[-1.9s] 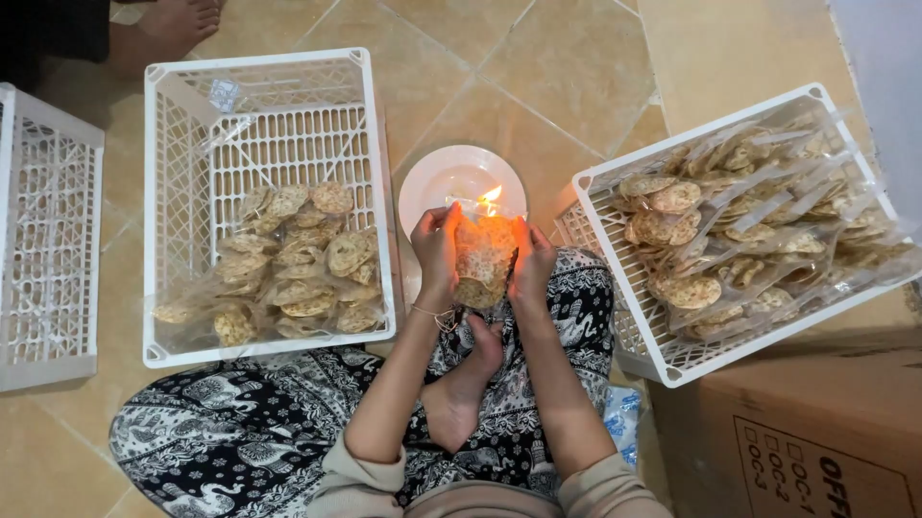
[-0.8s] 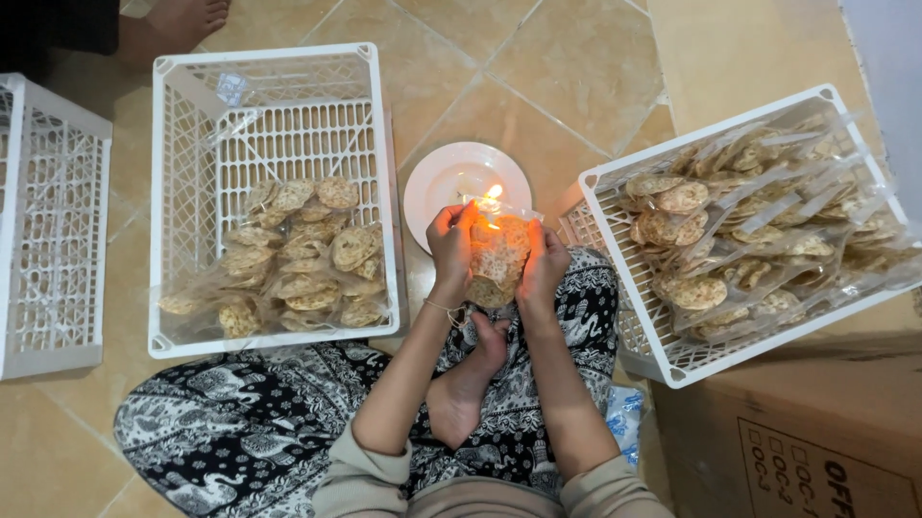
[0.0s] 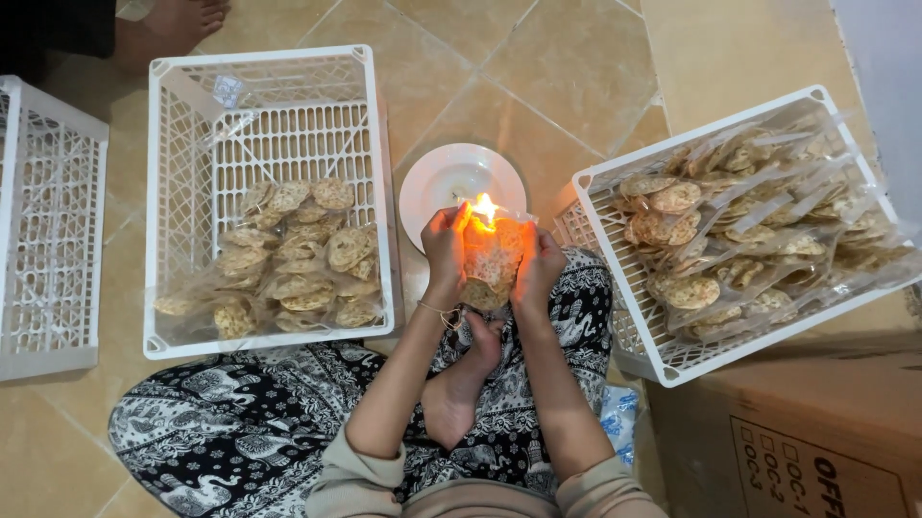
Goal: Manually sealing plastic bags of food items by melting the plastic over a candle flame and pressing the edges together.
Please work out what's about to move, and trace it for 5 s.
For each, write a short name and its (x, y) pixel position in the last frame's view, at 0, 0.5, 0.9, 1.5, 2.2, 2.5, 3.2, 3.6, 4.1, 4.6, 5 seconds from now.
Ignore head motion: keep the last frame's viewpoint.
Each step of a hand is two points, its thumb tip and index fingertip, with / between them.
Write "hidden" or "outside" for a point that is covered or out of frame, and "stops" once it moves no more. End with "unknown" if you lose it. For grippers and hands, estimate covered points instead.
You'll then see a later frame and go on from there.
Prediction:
clear plastic bag of round crackers: (491, 262) (491, 262) (492, 260) (494, 258) (498, 260) (500, 261) (498, 259) (495, 256) (488, 256) (468, 257) (465, 265)
left hand: (466, 204)/(468, 211) (469, 207)/(474, 213) (467, 207)/(476, 209) (470, 207)/(476, 207) (481, 206)/(484, 207) (485, 205)/(488, 209) (479, 204)/(482, 208) (470, 203)/(478, 204) (461, 203)/(469, 204) (438, 218)/(448, 223) (454, 246)/(463, 255)
right hand: (534, 223)/(518, 236) (539, 225)/(521, 239) (536, 224)/(520, 235) (536, 221)/(524, 238) (545, 228)/(528, 243) (548, 230)/(532, 242) (544, 225)/(529, 239) (537, 217)/(522, 235) (528, 215)/(518, 233) (509, 237)/(501, 238) (480, 258)/(485, 247)

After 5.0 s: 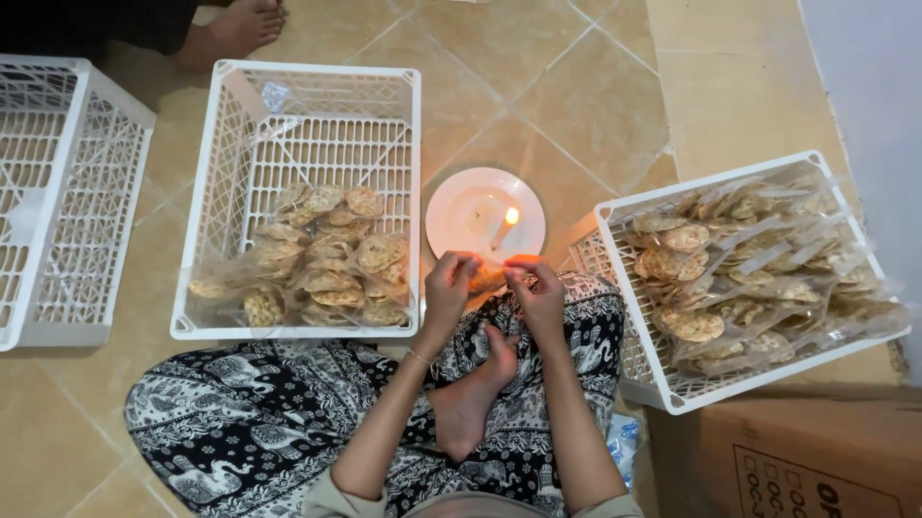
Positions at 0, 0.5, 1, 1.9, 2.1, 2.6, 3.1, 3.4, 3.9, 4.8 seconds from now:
clear plastic bag of round crackers: (487, 276) (478, 286) (478, 292) (476, 295) (476, 295) (476, 301) (483, 299) (540, 309) (687, 316) (710, 352)
left hand: (480, 257)/(486, 267) (469, 265)/(476, 275) (469, 268)/(475, 277) (470, 277)/(477, 283) (474, 279)/(479, 286) (476, 286)/(480, 287) (466, 276)/(476, 284) (531, 273)/(539, 284) (669, 279)/(680, 273) (665, 361)/(709, 327)
right hand: (501, 272)/(506, 262) (488, 277)/(492, 263) (477, 279)/(483, 259) (476, 280)/(475, 277) (475, 279)/(482, 260) (475, 282)/(475, 279) (481, 307)/(483, 274) (530, 329)/(542, 283) (669, 343)/(683, 332) (714, 356)/(728, 343)

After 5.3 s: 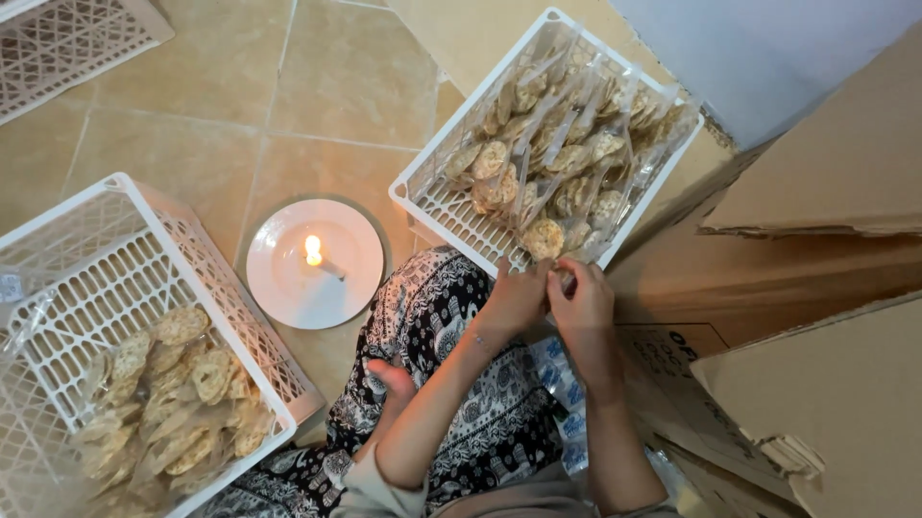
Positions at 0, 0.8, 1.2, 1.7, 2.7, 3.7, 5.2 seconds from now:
left hand: (548, 301)/(551, 264) (544, 303)/(553, 284) (561, 251)/(554, 226) (562, 257)/(559, 222) (447, 286)/(460, 271) (98, 505)/(95, 493) (178, 477)/(170, 460)
right hand: (551, 269)/(557, 263) (548, 291)/(550, 279) (551, 295)/(553, 282) (547, 285)/(548, 278) (475, 297)/(476, 273) (163, 434)/(145, 430) (164, 340)/(155, 346)

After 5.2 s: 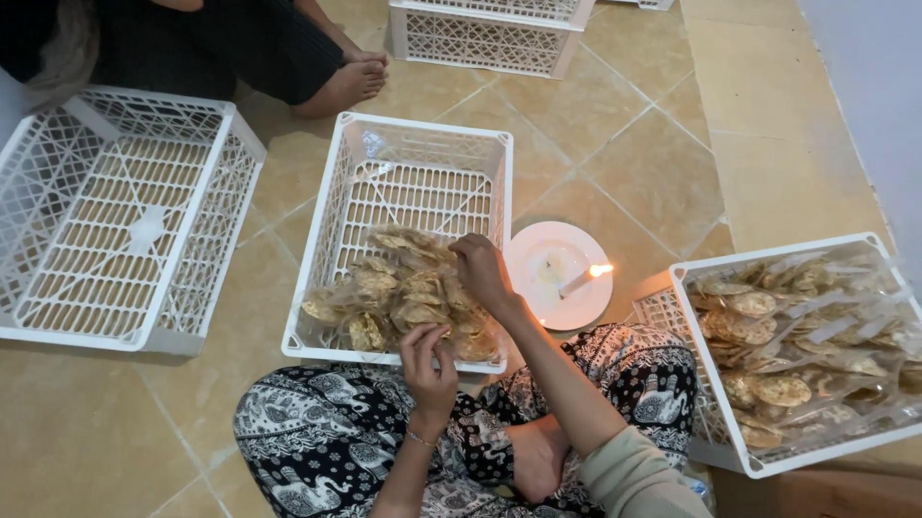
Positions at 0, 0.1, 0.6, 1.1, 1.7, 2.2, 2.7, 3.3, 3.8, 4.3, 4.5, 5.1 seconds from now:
clear plastic bag of round crackers: (415, 249) (419, 254) (506, 331) (579, 365) (569, 355) (567, 355) (562, 356) (564, 356) (569, 356) (566, 362) (567, 356) (565, 352)
left hand: (436, 340)/(444, 326) (442, 339)/(450, 324) (537, 336)/(524, 287) (580, 345)/(589, 337) (550, 342)/(567, 332) (561, 349)/(572, 329) (556, 345)/(539, 330) (572, 370)/(572, 338) (557, 354)/(565, 336) (559, 362)/(566, 338) (567, 362)/(556, 329) (548, 353)/(563, 335)
right hand: (458, 250)/(447, 249) (458, 248)/(447, 246) (551, 340)/(519, 341) (603, 367)/(600, 353) (601, 360)/(602, 341) (593, 356)/(590, 345) (589, 359)/(586, 358) (571, 372)/(571, 363) (587, 356)/(589, 348) (583, 359)/(591, 345) (589, 357)/(610, 332) (589, 359)/(604, 323)

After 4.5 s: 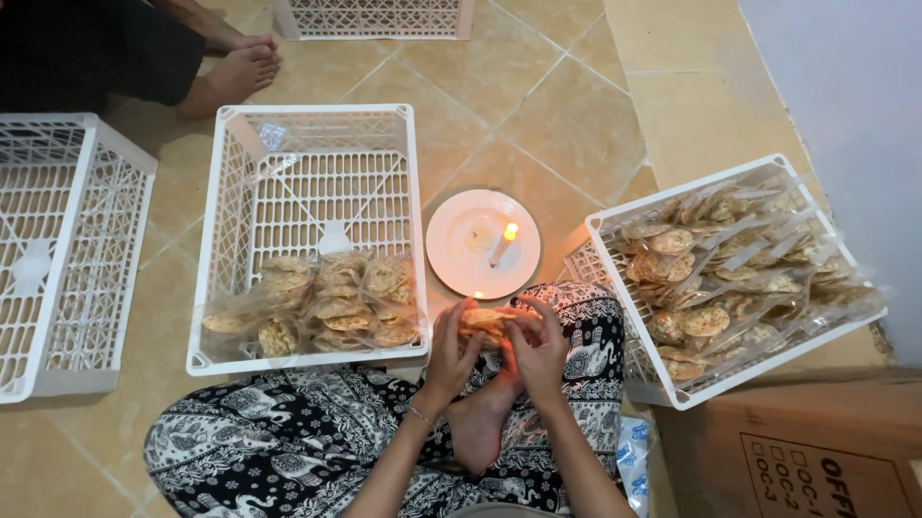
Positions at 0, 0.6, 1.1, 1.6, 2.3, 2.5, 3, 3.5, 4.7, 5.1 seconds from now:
left hand: (482, 332)/(470, 300) (465, 326)/(476, 305) (476, 327)/(471, 313) (466, 326)/(468, 305) (474, 327)/(476, 307) (475, 327)/(476, 306) (478, 326)/(476, 305) (464, 324)/(463, 297) (464, 331)/(470, 305) (471, 335)/(479, 313)
right hand: (501, 324)/(517, 295) (505, 325)/(513, 287) (491, 331)/(496, 301) (488, 319)/(492, 316) (488, 321)/(491, 319) (490, 320)/(492, 317) (488, 320)/(486, 318) (501, 316)/(484, 304) (492, 325)/(488, 323) (479, 330)/(478, 335)

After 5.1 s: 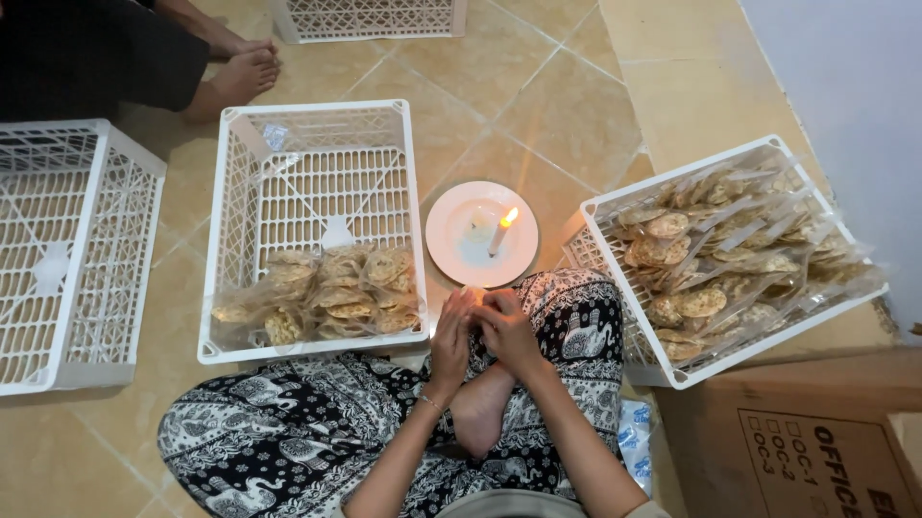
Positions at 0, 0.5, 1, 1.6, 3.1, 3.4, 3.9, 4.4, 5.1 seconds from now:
clear plastic bag of round crackers: (474, 302) (478, 310) (480, 307) (490, 301) (472, 309) (478, 306) (504, 296) stops
left hand: (468, 316)/(476, 295) (465, 314)/(463, 298) (472, 309)/(469, 316) (476, 289)/(476, 300) (451, 259)/(457, 264) (460, 261)/(464, 263) (475, 275)/(479, 270) (485, 275)/(489, 273) (493, 293)/(489, 289)
right hand: (477, 312)/(475, 317) (483, 312)/(497, 279) (480, 315)/(485, 314) (509, 292)/(510, 265) (559, 262)/(553, 272) (499, 293)/(504, 273) (531, 277)/(540, 287) (543, 290)/(544, 278) (529, 280)/(532, 287)

